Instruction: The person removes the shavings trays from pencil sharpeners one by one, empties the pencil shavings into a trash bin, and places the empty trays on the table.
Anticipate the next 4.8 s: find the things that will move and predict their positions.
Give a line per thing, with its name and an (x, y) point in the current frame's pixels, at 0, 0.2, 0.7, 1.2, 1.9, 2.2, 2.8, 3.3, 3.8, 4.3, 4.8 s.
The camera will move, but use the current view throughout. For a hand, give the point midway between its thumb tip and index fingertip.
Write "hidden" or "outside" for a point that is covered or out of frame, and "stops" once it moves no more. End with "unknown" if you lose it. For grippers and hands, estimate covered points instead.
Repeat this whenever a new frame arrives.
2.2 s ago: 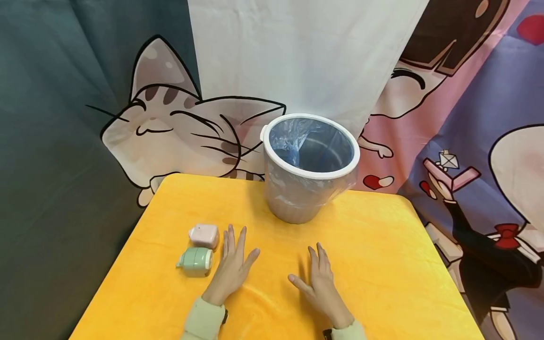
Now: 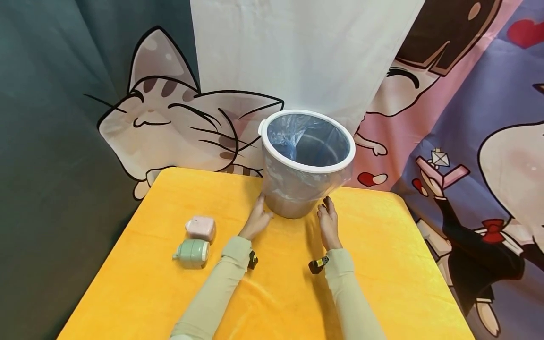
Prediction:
gray trash bin with white rim and plastic liner: (303, 163) (303, 163) (304, 164) (304, 164) (302, 165) (300, 167) (293, 173) (294, 181) (291, 186) (294, 194) (297, 200)
left hand: (266, 202) (265, 199) (266, 192) (265, 194) (266, 194) (262, 197) (257, 208) (255, 216) (256, 223) (257, 234) (258, 244)
right hand: (324, 200) (328, 196) (328, 187) (326, 186) (324, 185) (320, 187) (311, 199) (311, 211) (312, 220) (315, 231) (314, 236)

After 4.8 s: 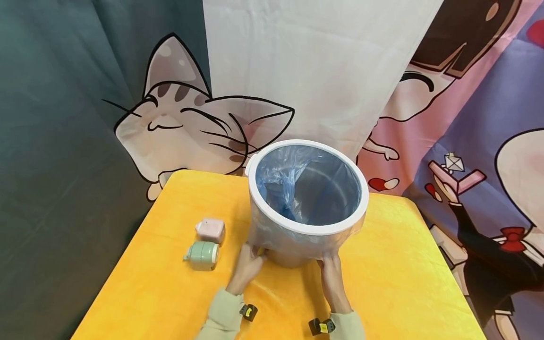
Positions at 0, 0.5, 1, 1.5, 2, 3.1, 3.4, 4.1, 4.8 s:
left hand: (267, 246) (268, 250) (269, 246) (265, 248) (249, 240) (208, 244) stops
right hand: (324, 240) (323, 246) (324, 245) (324, 250) (294, 270) (225, 258) (221, 260) (214, 261) (213, 259)

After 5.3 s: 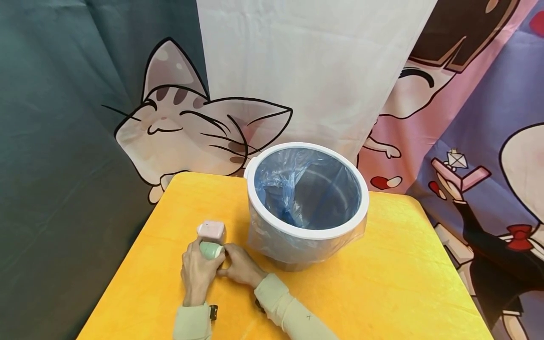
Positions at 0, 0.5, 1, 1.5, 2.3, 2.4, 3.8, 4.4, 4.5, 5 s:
clear tray of pencil shavings: hidden (223, 263) (223, 261) (223, 261) (229, 263) (231, 266) (246, 275) (254, 279) (255, 280) (262, 279)
right hand: (214, 264) (219, 268) (220, 267) (222, 267) (230, 268) (232, 269) (249, 277) (256, 281) (259, 282) (266, 281)

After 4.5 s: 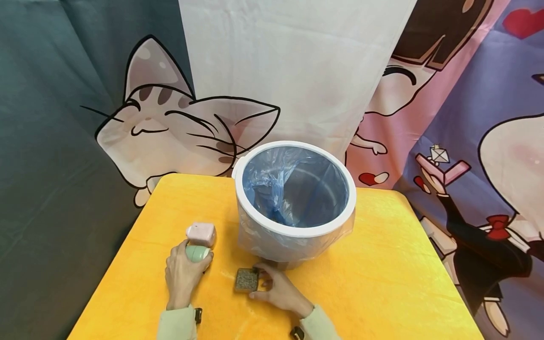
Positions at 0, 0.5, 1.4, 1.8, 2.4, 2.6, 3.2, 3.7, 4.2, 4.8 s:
clear tray of pencil shavings: (246, 280) (253, 280) (263, 282) (265, 282) (271, 280) (274, 278) (283, 278) (290, 281) (299, 280) (311, 279)
left hand: (197, 248) (197, 247) (210, 212) (226, 198) (238, 188) stops
right hand: (250, 283) (257, 281) (267, 284) (269, 284) (276, 281) (279, 280) (287, 281) (294, 284) (306, 283) (317, 283)

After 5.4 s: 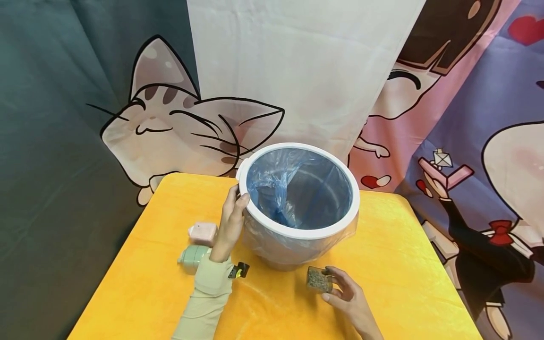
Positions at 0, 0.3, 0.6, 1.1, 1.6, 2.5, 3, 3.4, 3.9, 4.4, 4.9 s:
clear tray of pencil shavings: (320, 280) (323, 280) (325, 279) (327, 278) (334, 277) (345, 274) (350, 273) (353, 270) (357, 267) (361, 263) (366, 259)
right hand: (326, 283) (331, 282) (332, 282) (334, 280) (342, 279) (354, 274) (360, 274) (363, 272) (367, 269) (371, 264) (378, 263)

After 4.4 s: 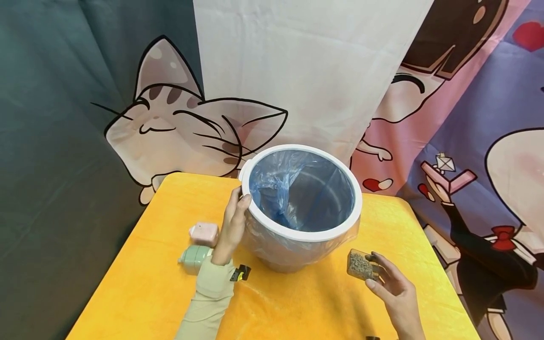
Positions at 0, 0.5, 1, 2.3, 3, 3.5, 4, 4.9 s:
clear tray of pencil shavings: (362, 265) (368, 262) (374, 255) (374, 237) (367, 229) (358, 220) (356, 211) (348, 202)
right hand: (373, 267) (379, 266) (386, 259) (387, 241) (380, 232) (371, 224) (367, 216) (358, 207)

